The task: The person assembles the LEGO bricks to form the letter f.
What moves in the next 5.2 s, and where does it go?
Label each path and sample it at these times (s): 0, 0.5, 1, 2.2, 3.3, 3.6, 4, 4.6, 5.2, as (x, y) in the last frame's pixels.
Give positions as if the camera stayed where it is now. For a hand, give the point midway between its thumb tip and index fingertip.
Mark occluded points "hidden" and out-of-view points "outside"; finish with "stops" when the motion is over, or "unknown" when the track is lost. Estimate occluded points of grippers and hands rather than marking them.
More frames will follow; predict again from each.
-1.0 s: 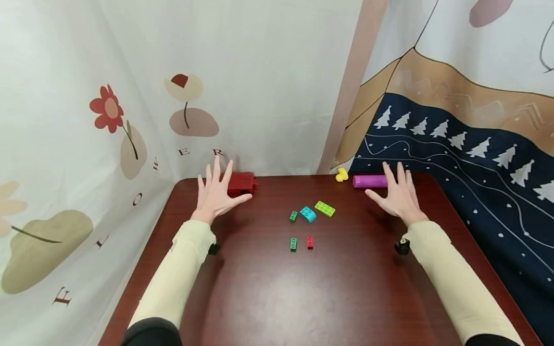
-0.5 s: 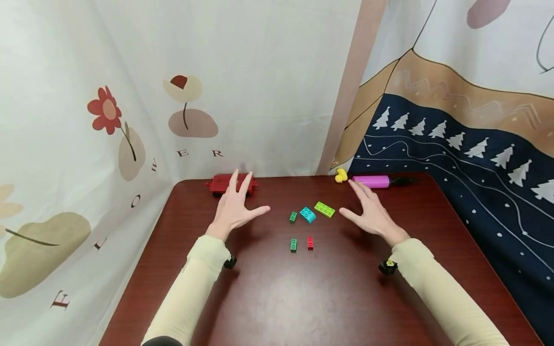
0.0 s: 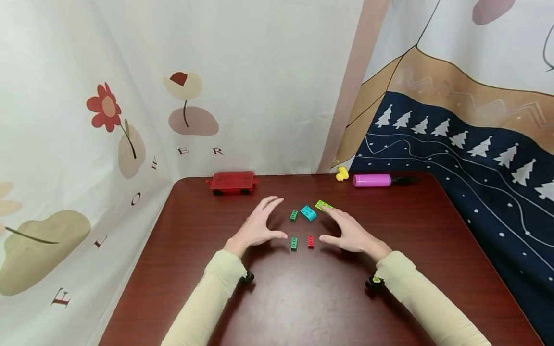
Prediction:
small red LEGO brick: (311, 241) (311, 241) (310, 241) (301, 229) stops
left hand: (278, 217) (289, 243) (289, 244) (293, 235) stops
right hand: (313, 222) (301, 236) (300, 243) (291, 230) (288, 232) (288, 232) (288, 234) (289, 233) (317, 206)

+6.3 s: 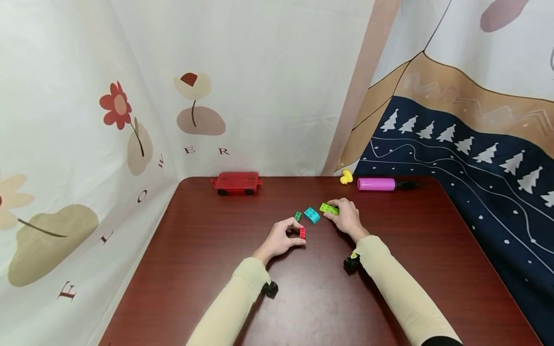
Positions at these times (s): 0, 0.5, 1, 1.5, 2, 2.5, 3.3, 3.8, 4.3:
lime green flat LEGO plate: (329, 209) (329, 209) (320, 218) (307, 230) stops
right hand: (318, 209) (319, 208) (308, 218) (294, 232) stops

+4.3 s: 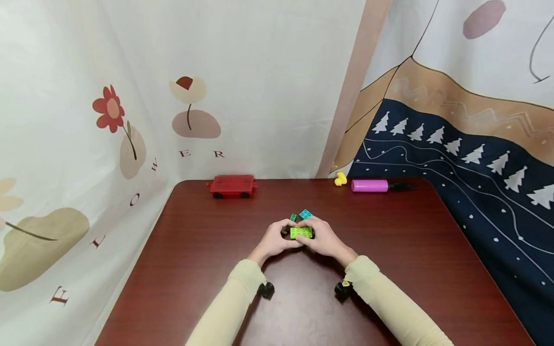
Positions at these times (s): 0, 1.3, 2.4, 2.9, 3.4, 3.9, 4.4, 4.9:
small green LEGO brick: (293, 217) (293, 217) (293, 217) (294, 214) (298, 211) (301, 219) (300, 225) (299, 228)
right hand: (288, 233) (295, 213) (284, 219) (285, 216) (289, 212) (292, 220) (292, 226) (291, 229)

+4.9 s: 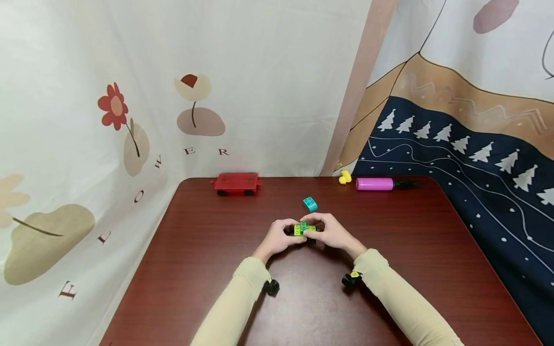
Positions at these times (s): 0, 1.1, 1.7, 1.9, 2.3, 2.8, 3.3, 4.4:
right hand: (295, 227) (294, 228) (292, 229) (292, 229) (293, 229) (293, 229) (293, 229) (306, 202)

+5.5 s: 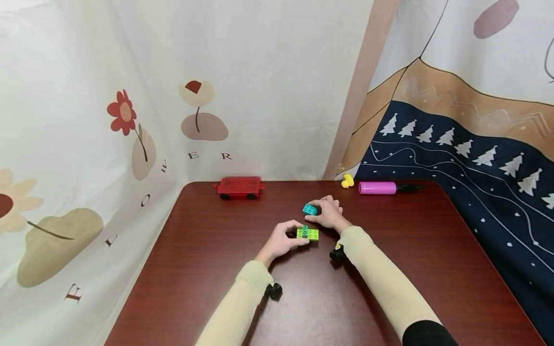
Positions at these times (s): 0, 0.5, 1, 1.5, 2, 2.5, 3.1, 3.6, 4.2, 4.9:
turquoise LEGO brick: (311, 210) (317, 206) (322, 208) (323, 210) (319, 214) (314, 222) (311, 226) stops
right hand: (299, 211) (306, 206) (309, 208) (311, 211) (307, 215) (300, 223) (296, 227) stops

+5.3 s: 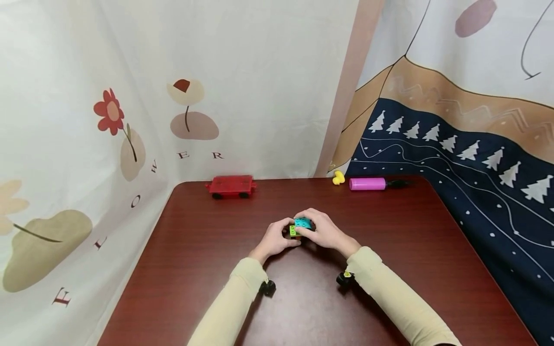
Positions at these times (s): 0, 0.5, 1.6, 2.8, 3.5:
small red LEGO brick: hidden (298, 232) (300, 229) (297, 223) (298, 220)
lime green flat LEGO plate: (293, 231) (295, 227) (300, 223) (298, 218) (299, 216)
turquoise LEGO brick: (303, 224) (303, 216) (303, 212) stops
left hand: (293, 233) (290, 223) (294, 223) (291, 220) (291, 217)
right hand: (288, 224) (287, 217) (292, 210) stops

